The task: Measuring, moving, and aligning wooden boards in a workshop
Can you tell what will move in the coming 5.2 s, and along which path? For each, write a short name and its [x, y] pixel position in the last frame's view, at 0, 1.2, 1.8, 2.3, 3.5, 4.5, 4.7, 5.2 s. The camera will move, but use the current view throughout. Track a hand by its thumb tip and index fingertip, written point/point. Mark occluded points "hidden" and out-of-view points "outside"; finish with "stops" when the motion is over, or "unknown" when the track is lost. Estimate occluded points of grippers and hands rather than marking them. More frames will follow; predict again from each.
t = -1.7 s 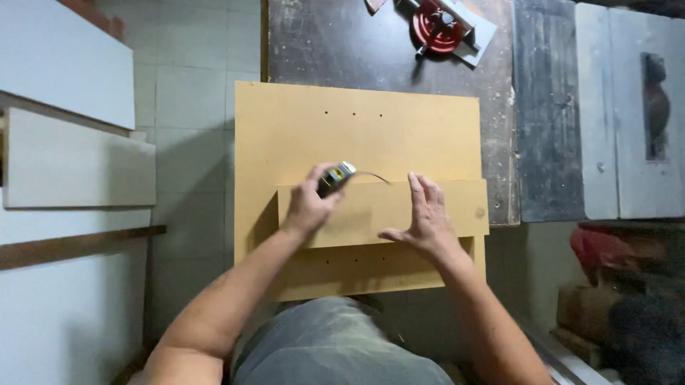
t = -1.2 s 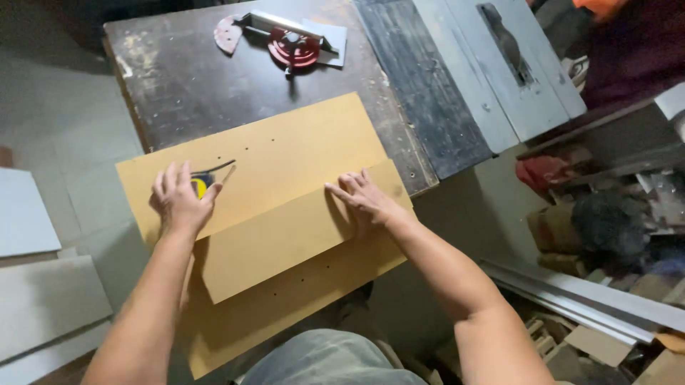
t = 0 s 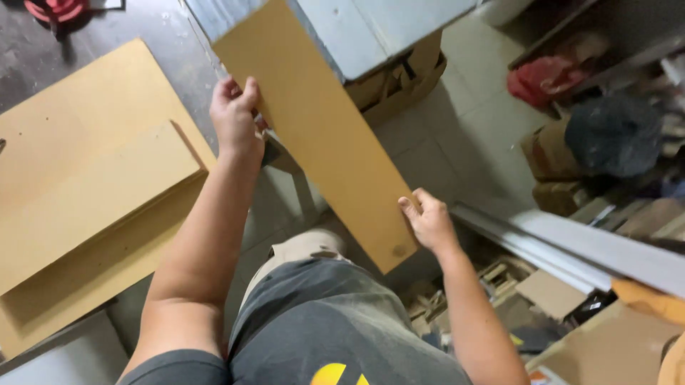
narrow tan board with dark spot: [316, 137] [404, 81] [393, 37] [396, 22] outside outside outside outside
left hand: [251, 81]/[244, 79] [477, 173]/[436, 119] [422, 120]/[414, 73] [428, 110]/[416, 61] [422, 87]/[413, 40] [415, 70]/[409, 24] [413, 68]/[407, 21] [410, 74]/[399, 19]
right hand: [400, 199]/[405, 206] [463, 98]/[462, 116] [439, 70]/[434, 88] [443, 62]/[445, 58] [441, 87]/[416, 50] [439, 68]/[412, 36] [437, 64]/[411, 32] [433, 57]/[407, 24]

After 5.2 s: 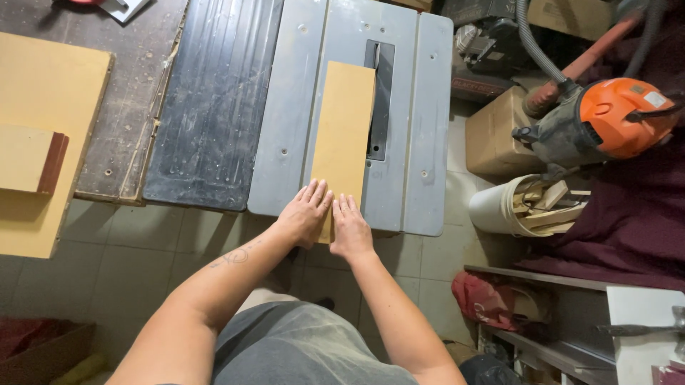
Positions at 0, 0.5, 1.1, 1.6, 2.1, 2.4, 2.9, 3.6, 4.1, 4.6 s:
narrow tan board with dark spot: [342, 150] [344, 140] [347, 126] [348, 104] [350, 86] [350, 79] [351, 70] [352, 64] [353, 56] [354, 51]
left hand: [308, 241]/[331, 194] [310, 234]/[332, 185] [312, 220]/[335, 168] [313, 197]/[336, 145] [317, 181]/[339, 128] [318, 174]/[339, 121] [320, 165]/[342, 111] [323, 153]/[344, 100] [324, 145]/[345, 93] [326, 136]/[346, 85]
right hand: [337, 242]/[336, 202] [337, 237]/[337, 194] [395, 210]/[406, 199] [413, 210]/[449, 208] stops

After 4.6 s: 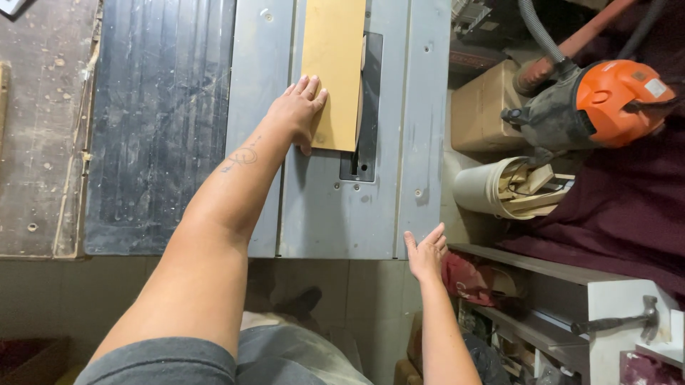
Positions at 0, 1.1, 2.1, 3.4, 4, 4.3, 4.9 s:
narrow tan board with dark spot: [332, 51] [332, 54] [333, 45] [234, 146] [102, 331] outside outside
left hand: [304, 156]/[325, 92] [306, 168]/[323, 106] [300, 148]/[321, 89] [241, 236]/[172, 187] outside outside outside
right hand: [406, 232]/[444, 225] [406, 230]/[443, 224] [409, 231]/[447, 224] [339, 332]/[344, 318] [254, 370]/[242, 346] outside outside/[14, 238]

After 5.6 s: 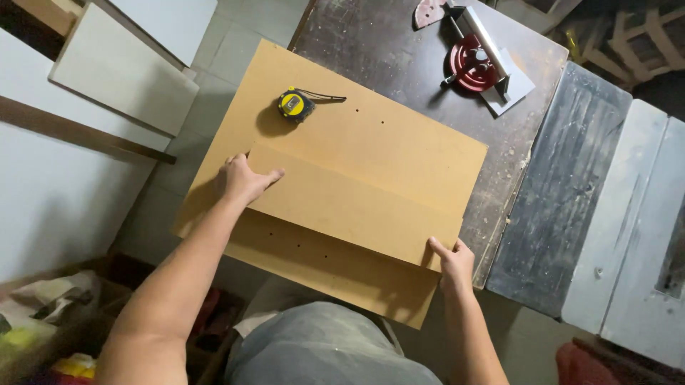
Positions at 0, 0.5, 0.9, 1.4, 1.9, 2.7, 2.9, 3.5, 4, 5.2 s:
narrow tan board with dark spot: [348, 206] [356, 185] [345, 198] [350, 195] [359, 194] [366, 194] [366, 195] [355, 192] [364, 196] [356, 193]
narrow tan board: [358, 190] [361, 170] [349, 186] [353, 183] [363, 181] [372, 182] [369, 184] [358, 182] [368, 185] [367, 164]
narrow tan board: hidden [367, 159] [355, 177] [358, 173] [368, 171] [376, 171] [372, 172] [362, 172] [372, 175] [370, 159]
left hand: [283, 173]/[246, 162] [270, 154]/[247, 128] [267, 166]/[255, 135] [270, 168]/[253, 132] [259, 155]/[248, 123] [259, 146]/[253, 120] [248, 139]/[252, 122] [249, 148]/[248, 126] [273, 153]/[267, 142] [274, 147]/[254, 149]
right hand: [429, 237]/[438, 235] [447, 219]/[475, 210] [442, 233]/[482, 216] [446, 230]/[465, 217] [446, 229]/[470, 211] [451, 229]/[478, 213] [449, 228]/[483, 211] [449, 228]/[483, 212] [451, 231]/[465, 222] [452, 229]/[457, 224]

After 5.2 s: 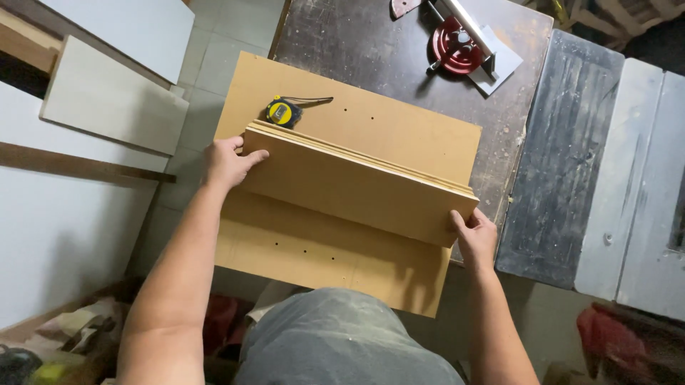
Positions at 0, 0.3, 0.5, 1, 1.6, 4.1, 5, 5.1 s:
narrow tan board with dark spot: [353, 189] [353, 188] [355, 190] [357, 186] [350, 198] [419, 226] stops
narrow tan board: [361, 159] [361, 159] [361, 161] [361, 164] [337, 157] [437, 190] stops
narrow tan board: [363, 154] [363, 154] [365, 156] [366, 154] [362, 138] [566, 337] [586, 303] [593, 304]
red miter gauge with metal fence: [459, 44] [459, 44] [459, 44] [459, 44] [459, 44] [472, 51] [641, 330] [626, 353]
left hand: [267, 154]/[247, 158] [268, 153]/[244, 160] [263, 146]/[245, 154] [260, 138]/[241, 118] [270, 109]/[259, 103] [449, 68]/[445, 27] [602, 336]/[601, 326] [590, 361]/[596, 352]
right hand: [453, 213]/[457, 207] [450, 210]/[457, 201] [457, 215]/[462, 206] [467, 214]/[482, 200] [462, 183]/[470, 174] outside [631, 376]/[626, 381] [642, 373]/[636, 378]

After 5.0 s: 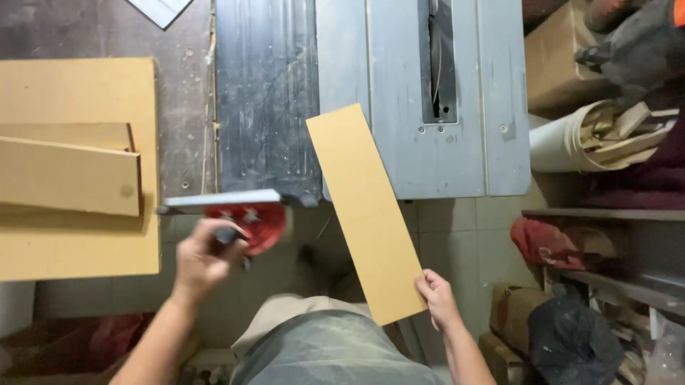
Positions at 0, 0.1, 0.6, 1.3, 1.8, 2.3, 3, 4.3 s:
narrow tan board: [366, 214] [369, 213] [435, 254] [442, 243] [414, 222] [400, 202] [402, 182] [401, 162]
red miter gauge with metal fence: [244, 224] [264, 256] [330, 264] [354, 281] [269, 163] [270, 153] stops
left hand: [244, 244]/[237, 233] [264, 275]/[261, 264] [347, 285]/[339, 276] [356, 294]/[352, 280] [274, 174]/[260, 171] [385, 305]/[395, 253] [386, 286]/[396, 230] [386, 264]/[397, 207]
right hand: [418, 277]/[416, 284] [426, 271]/[423, 278] [500, 329]/[487, 330] [503, 308]/[496, 312] [455, 295]/[447, 295] [426, 272]/[422, 275] [425, 246]/[414, 245] [420, 226]/[412, 226]

